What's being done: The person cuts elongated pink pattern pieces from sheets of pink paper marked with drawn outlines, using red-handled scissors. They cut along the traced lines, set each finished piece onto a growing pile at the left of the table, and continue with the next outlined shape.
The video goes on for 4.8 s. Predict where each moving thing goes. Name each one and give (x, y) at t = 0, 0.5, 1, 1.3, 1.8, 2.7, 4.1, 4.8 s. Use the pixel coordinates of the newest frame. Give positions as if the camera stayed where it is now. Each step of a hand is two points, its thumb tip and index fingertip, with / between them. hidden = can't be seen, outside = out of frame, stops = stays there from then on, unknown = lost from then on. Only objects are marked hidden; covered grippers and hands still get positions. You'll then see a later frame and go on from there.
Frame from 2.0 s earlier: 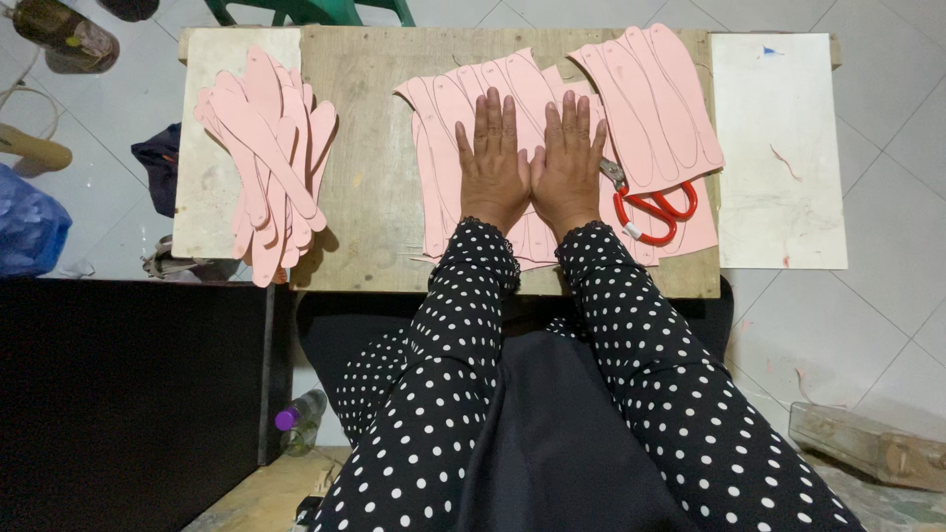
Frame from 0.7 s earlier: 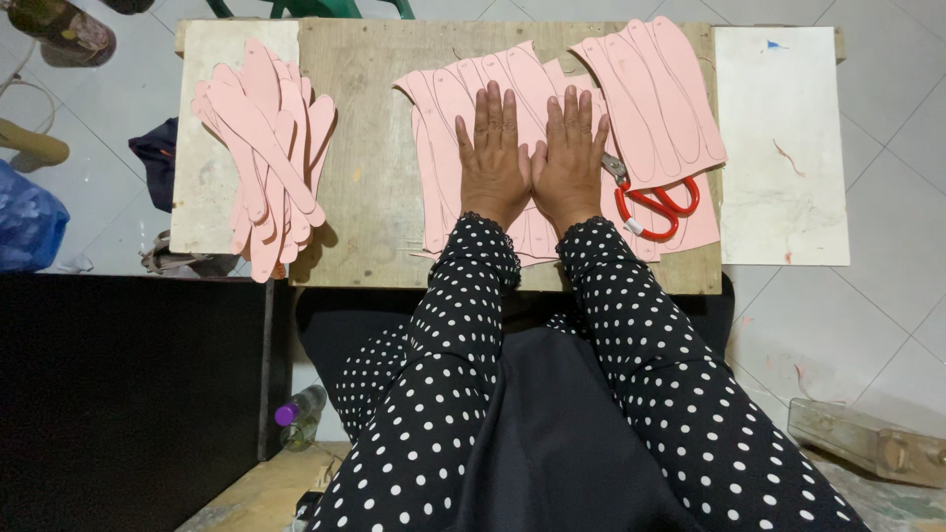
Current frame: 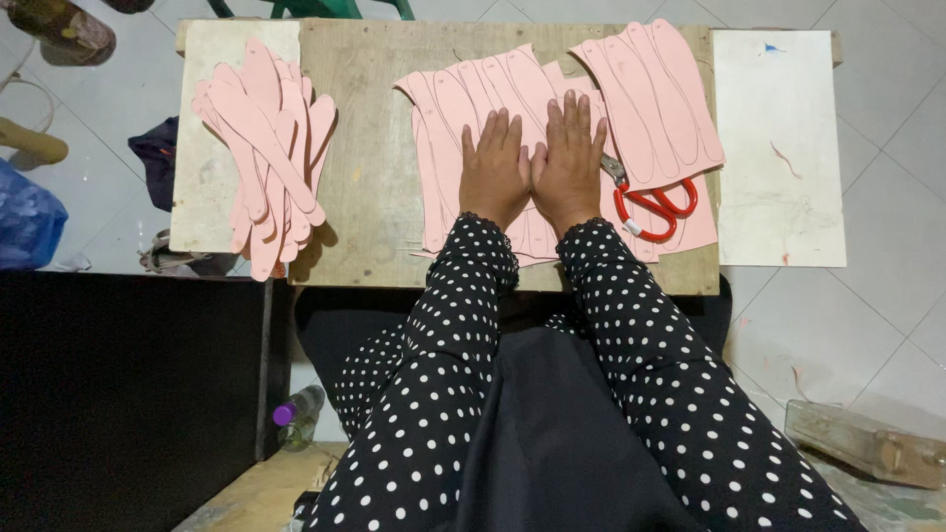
red-handled scissors: (619, 179) (619, 179) (622, 180) (616, 186) (628, 186) (739, 140) (587, 217) (600, 216)
pink paper sheet with traced outlines: (488, 132) (488, 132) (492, 137) (499, 115) (501, 93) (571, 82) (563, 37) (637, 46)
left hand: (529, 144)/(519, 106) (518, 162)/(470, 124) (497, 174)/(422, 131) (472, 121)/(455, 99) (430, 90)/(427, 64) (429, 77)/(430, 39) (533, 109)/(523, 95) (572, 133)/(562, 107)
right hand: (538, 139)/(552, 86) (580, 176)/(600, 131) (641, 215)/(667, 185) (632, 228)/(659, 199) (624, 233)/(627, 224) (679, 161)/(670, 150) (564, 273)/(532, 221) (590, 253)/(557, 235)

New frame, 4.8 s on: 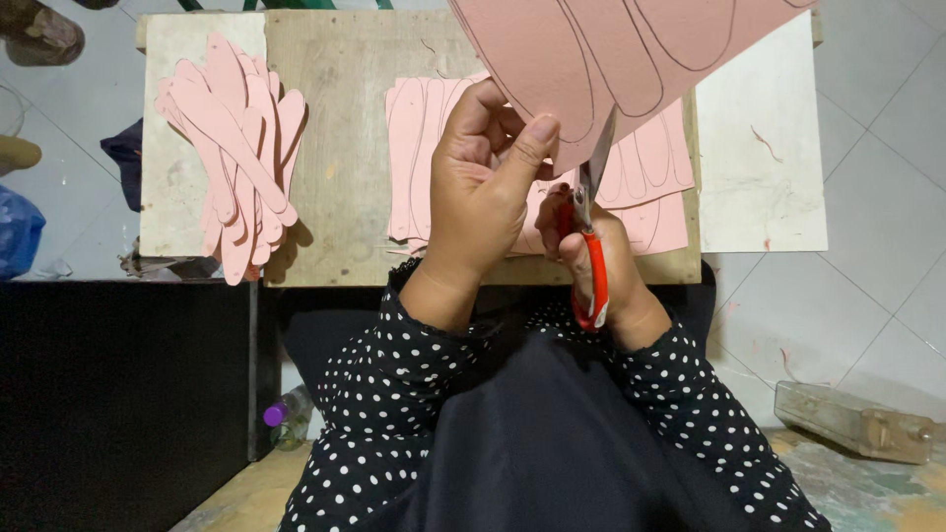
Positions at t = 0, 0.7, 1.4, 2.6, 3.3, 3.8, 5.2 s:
red-handled scissors: (582, 207) (580, 200) (604, 201) (576, 223) (577, 221) stops
pink paper sheet with traced outlines: (613, 30) (611, 23) (663, 33) (600, 37) (593, 37) (605, 37) (643, 43)
left hand: (550, 122)/(540, 96) (548, 119)/(541, 107) (578, 134)/(573, 127) (538, 131)/(523, 84) (529, 127)/(527, 99) (516, 127)/(515, 95) (536, 114)/(533, 129)
right hand: (573, 245)/(542, 228) (554, 219)/(546, 244) (587, 212)/(555, 233) (560, 241)/(538, 264) (558, 233)/(549, 260) (549, 228)/(553, 260) (557, 226)/(549, 261)

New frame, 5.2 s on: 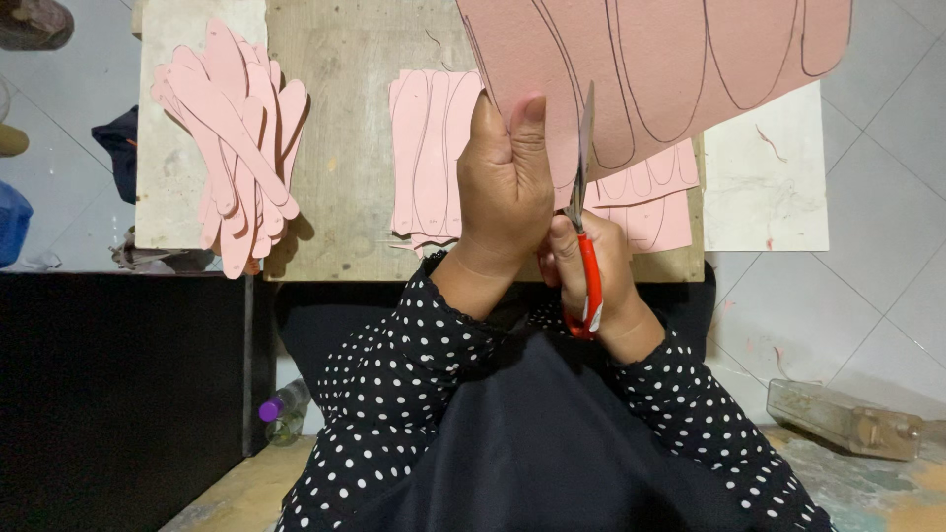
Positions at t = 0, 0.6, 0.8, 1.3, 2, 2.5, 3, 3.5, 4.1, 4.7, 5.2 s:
red-handled scissors: (576, 211) (584, 206) (582, 204) (587, 198) (586, 192) (565, 202) (575, 206) (576, 204) (566, 205) (547, 212) (541, 218)
pink paper sheet with traced outlines: (650, 37) (659, 38) (654, 37) (665, 37) (656, 34) (661, 57) (661, 60) (655, 58) (635, 56) (619, 71) (594, 63)
left hand: (540, 109)/(536, 124) (549, 109)/(547, 106) (543, 111)/(543, 97) (556, 113)/(552, 108) (551, 103)/(558, 98) (546, 101)/(532, 113) (542, 103)/(538, 132) (539, 106)/(539, 129) (515, 102)/(527, 108) (536, 93)/(521, 104) (520, 91)/(504, 102)
right hand: (558, 223)/(549, 258) (571, 216)/(558, 257) (567, 216)/(552, 252) (576, 208)/(552, 244) (567, 202)/(556, 237) (545, 239)/(524, 247) (559, 238)/(539, 246) (557, 229)/(543, 245) (552, 228)/(549, 246) (531, 258)/(506, 266) (539, 259)/(510, 271)

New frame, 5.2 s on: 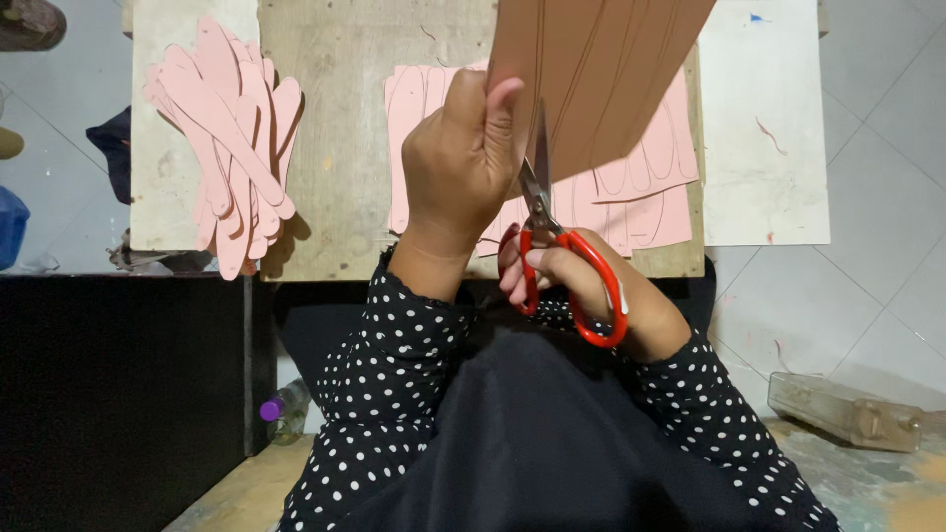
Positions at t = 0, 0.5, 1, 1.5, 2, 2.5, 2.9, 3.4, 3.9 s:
red-handled scissors: (540, 214) (564, 210) (568, 210) (568, 204) (566, 200) (575, 198) (574, 198) (558, 205) (564, 209)
pink paper sheet with traced outlines: (591, 56) (644, 68) (644, 66) (637, 65) (631, 65) (650, 67) (644, 68) (623, 76) (626, 85)
left hand: (516, 86)/(500, 97) (519, 97)/(520, 128) (522, 98)/(520, 132) (521, 96)/(514, 129) (521, 91)/(516, 123) (539, 103)/(529, 129) (535, 105)/(527, 136) (515, 96)/(517, 113) (524, 101)/(517, 127)
right hand: (538, 256)/(509, 268) (547, 242)/(528, 242) (552, 231)/(534, 237) (556, 232)/(546, 249) (547, 215)/(543, 242) (560, 220)/(547, 232) (555, 212)/(552, 241) (541, 232)/(530, 227) (544, 223)/(541, 249)

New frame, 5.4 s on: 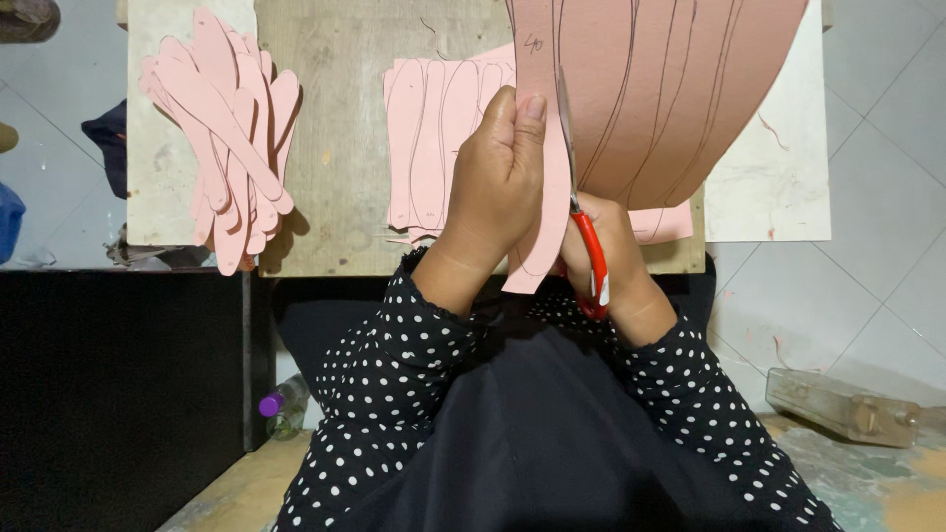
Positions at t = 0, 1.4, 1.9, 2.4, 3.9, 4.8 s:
pink paper sheet with traced outlines: (641, 84) (613, 96) (636, 100) (631, 100) (640, 116) (613, 126)
left hand: (536, 102)/(541, 122) (522, 91)/(524, 123) (539, 97)/(540, 128) (538, 97)/(543, 131) (550, 108)/(548, 143) (507, 80)/(518, 114)
right hand: (551, 209)/(539, 233) (532, 231)/(527, 226) (541, 225)/(532, 215) (536, 229)/(532, 223) (542, 229)/(540, 223) (537, 240)/(533, 234)

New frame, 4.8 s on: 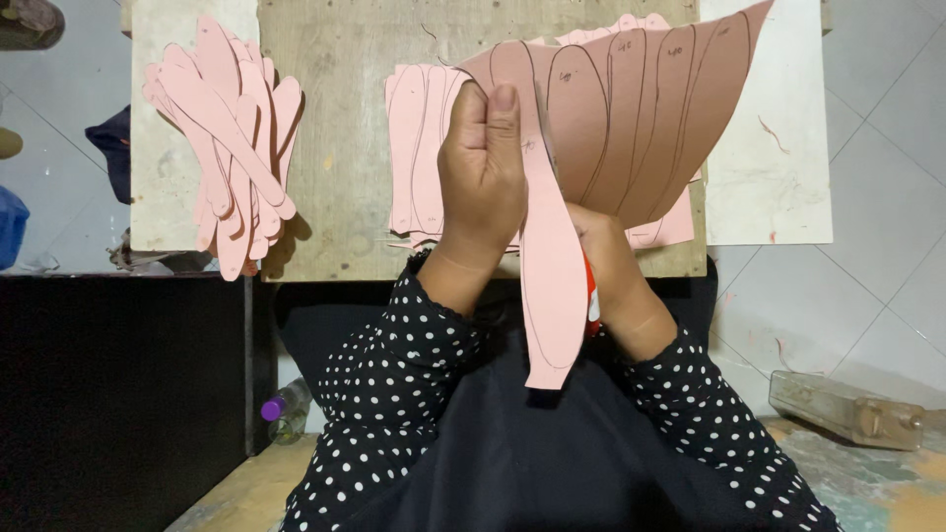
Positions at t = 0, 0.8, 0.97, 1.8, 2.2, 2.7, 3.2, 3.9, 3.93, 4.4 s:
red-handled scissors: (571, 219) (571, 187) (570, 183) (554, 182) (563, 199) (546, 210) (548, 213) (547, 208) (546, 208) (554, 204)
pink paper sheet with traced outlines: (612, 130) (614, 133) (613, 134) (600, 133) (633, 161) (613, 173) (613, 175) (602, 168) (601, 168) (611, 176)
left hand: (507, 85)/(518, 118) (525, 104)/(535, 128) (520, 103)/(533, 124) (514, 103)/(518, 129) (522, 131)/(531, 151) (510, 145)/(516, 165) (512, 140)/(514, 164) (509, 142)/(514, 163) (509, 141)/(514, 163) (522, 149)/(528, 168)
right hand: (538, 244)/(533, 237) (539, 238)/(537, 235) (538, 235)/(536, 232) (526, 208)/(520, 211) (521, 249)/(527, 239) (513, 243)/(519, 242) (522, 254)/(519, 242) (524, 241)/(522, 250) (524, 240)/(522, 250) (522, 239)/(522, 238)

